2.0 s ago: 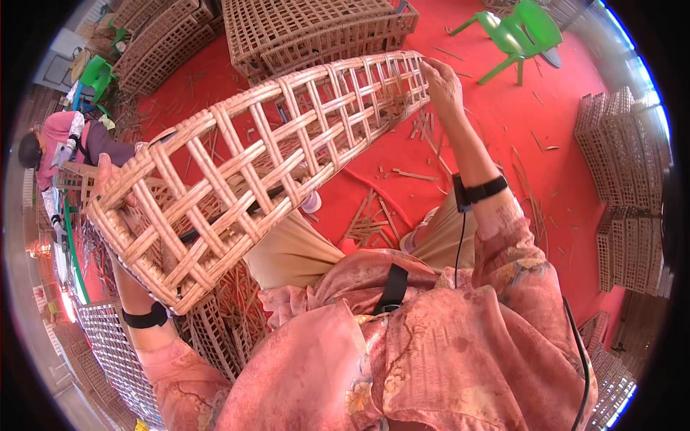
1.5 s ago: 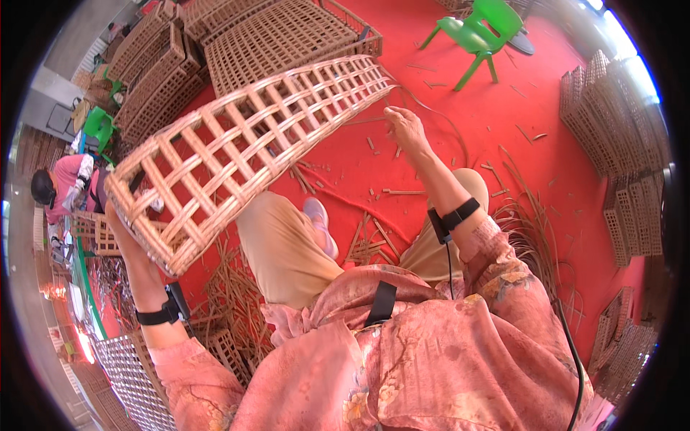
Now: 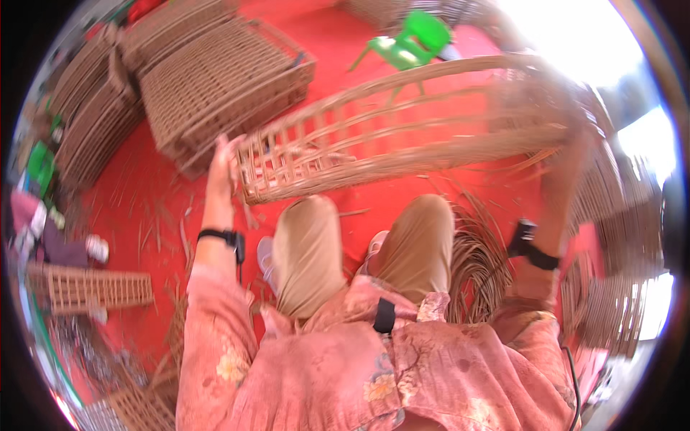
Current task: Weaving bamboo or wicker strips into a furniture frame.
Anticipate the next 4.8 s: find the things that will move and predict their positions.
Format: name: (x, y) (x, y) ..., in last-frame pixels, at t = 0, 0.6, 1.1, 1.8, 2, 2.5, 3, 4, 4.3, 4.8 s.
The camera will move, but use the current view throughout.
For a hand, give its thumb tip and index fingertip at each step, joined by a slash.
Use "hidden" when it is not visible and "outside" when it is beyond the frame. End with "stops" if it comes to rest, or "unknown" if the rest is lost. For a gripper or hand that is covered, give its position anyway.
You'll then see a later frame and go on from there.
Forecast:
long woven wicker frame: (399, 129) (358, 115) (339, 142) (380, 185) (378, 187) (381, 176) (374, 185) (382, 176) stops
bunch of long wicker strips: (453, 108) (352, 108) (315, 152) (360, 222) (353, 225) (349, 229) (357, 214) (366, 233) (379, 236) (491, 211)
left hand: (225, 140)/(240, 138) (207, 112)/(229, 92) (209, 203)/(221, 187) (271, 246)/(285, 228) (259, 254)/(272, 229) (199, 254)/(206, 251) (243, 299)/(237, 303) (189, 258)/(209, 269) (202, 223)/(223, 218) (440, 220)/(425, 219)
right hand: (569, 115)/(571, 107) (380, 139)/(397, 105) (359, 173)/(363, 148) (408, 195)/(421, 171) (406, 202)/(421, 176) (404, 200)/(417, 176) (397, 205)/(414, 177) (433, 320)/(405, 190) (529, 189)/(470, 161) (568, 179)/(561, 164)

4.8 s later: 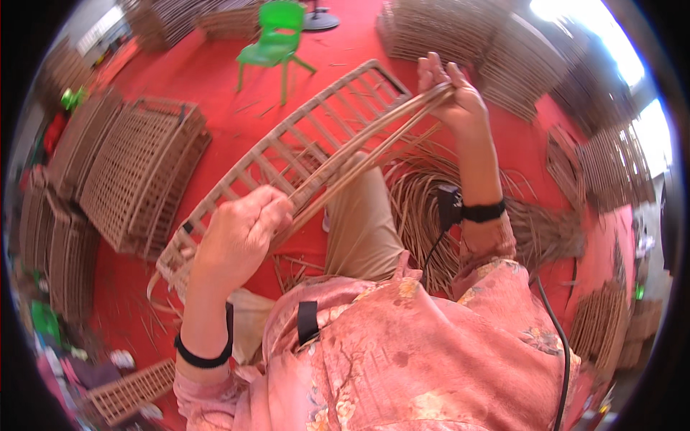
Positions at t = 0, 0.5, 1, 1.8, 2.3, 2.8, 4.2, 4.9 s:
bunch of long wicker strips: (361, 151) (412, 144) (263, 179) (206, 275) (215, 276) (219, 293) (220, 318) (196, 279)
left hand: (283, 200)/(281, 205) (341, 198)/(339, 202) (108, 311)/(113, 315) (195, 304)/(191, 300) (201, 302)/(207, 300) (204, 318)/(208, 318) (203, 337)/(203, 329) (194, 299)/(191, 288)
right hand: (453, 64)/(434, 55) (479, 79)/(468, 69) (362, 83)/(348, 105) (217, 223)/(209, 222) (228, 254)/(222, 228) (226, 275)/(213, 231) (244, 297)/(244, 290) (216, 272)/(218, 267)

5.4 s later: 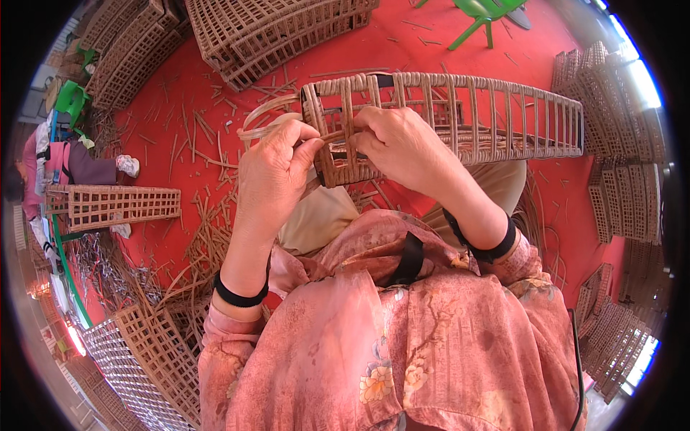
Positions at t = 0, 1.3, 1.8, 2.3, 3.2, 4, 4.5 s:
long woven wicker frame: (442, 121) (453, 117) (457, 118) (460, 116) (465, 118) (477, 115) (461, 117)
bunch of long wicker strips: (336, 137) (392, 121) (447, 111) (432, 114) (469, 114) (501, 109) (480, 116)
left hand: (318, 142)/(311, 138) (387, 124)/(391, 116) (432, 119)/(429, 108) (425, 121)/(419, 107) (462, 116)/(457, 108) (499, 105)/(493, 97) (487, 157)/(496, 142)
right hand: (361, 136)/(370, 138) (405, 131)/(404, 130) (473, 113)/(466, 115) (452, 121)/(448, 126) (481, 122)/(475, 126) (513, 112)/(505, 119) (519, 120)/(518, 125)

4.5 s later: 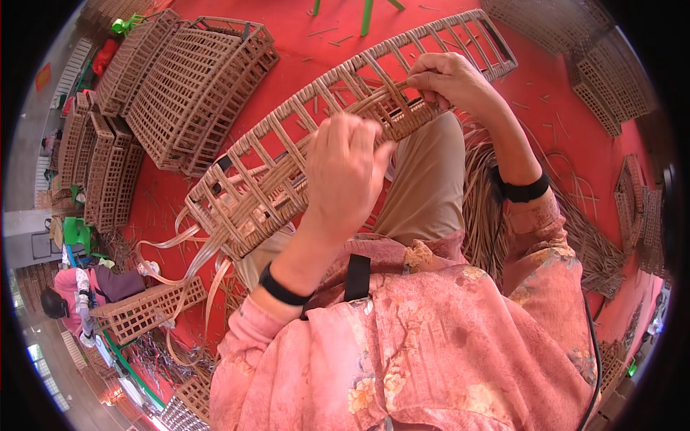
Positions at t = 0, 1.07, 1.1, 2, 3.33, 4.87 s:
long woven wicker frame: (345, 124) (293, 132) (295, 136) (286, 149) (301, 130) (302, 151)
bunch of long wicker strips: (367, 108) (271, 130) (273, 136) (362, 101) (350, 128) (364, 142)
left hand: (383, 151)/(376, 132) (231, 172)/(235, 161) (230, 177)/(235, 166) (334, 120)/(344, 110) (337, 106)/(328, 104) (353, 150)/(346, 153)
right hand: (409, 82)/(416, 87) (315, 113)/(325, 119) (316, 121)/(326, 127) (399, 82)/(398, 93) (364, 126)/(369, 130) (406, 136)/(403, 131)

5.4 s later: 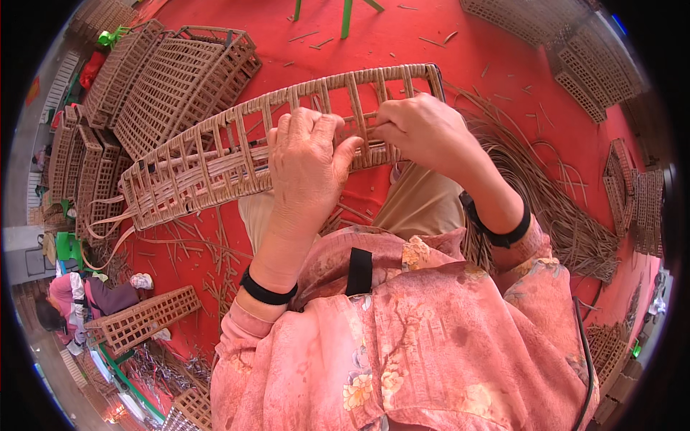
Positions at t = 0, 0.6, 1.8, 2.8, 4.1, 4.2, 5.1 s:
long woven wicker frame: (282, 140) (287, 138) (238, 158) (272, 140) (259, 163) (262, 162) (305, 144)
bunch of long wicker strips: (361, 124) (393, 117) (315, 126) (318, 126) (343, 144) (348, 143) (387, 130)
left hand: (349, 137)/(339, 130) (385, 121)/(378, 115) (387, 144)/(379, 132) (136, 206)/(132, 199) (247, 207)/(226, 196) (248, 198)/(223, 189) (375, 175)/(374, 139)
right hand: (382, 126)/(394, 126) (421, 112)/(413, 109) (565, 127)/(565, 125) (550, 121)/(547, 126) (549, 112)/(545, 116) (550, 112)/(547, 117) (502, 128)/(489, 135)

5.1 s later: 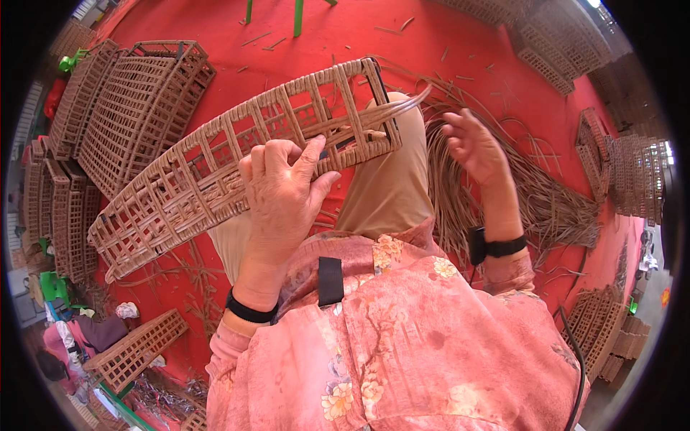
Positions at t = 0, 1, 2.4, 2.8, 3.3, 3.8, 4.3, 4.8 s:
long woven wicker frame: (246, 159) (206, 182) (188, 151) (188, 150) (192, 151) (200, 141) (204, 144) (222, 141)
bunch of long wicker strips: (334, 129) (255, 162) (183, 153) (186, 152) (201, 137) (188, 153) (207, 149) (245, 141)
left hand: (328, 180)/(320, 142) (138, 263)/(105, 257) (143, 249)/(122, 241) (143, 250)/(124, 243) (171, 216)/(147, 199) (173, 216)/(153, 201) (221, 172)/(214, 149) (248, 180)/(238, 149)
right hand: (465, 109)/(450, 118) (459, 107)/(450, 108) (147, 230)/(134, 223) (149, 235)/(139, 231) (177, 193)/(163, 186) (216, 159)/(195, 135) (243, 149)/(222, 137) (279, 151)/(267, 132)

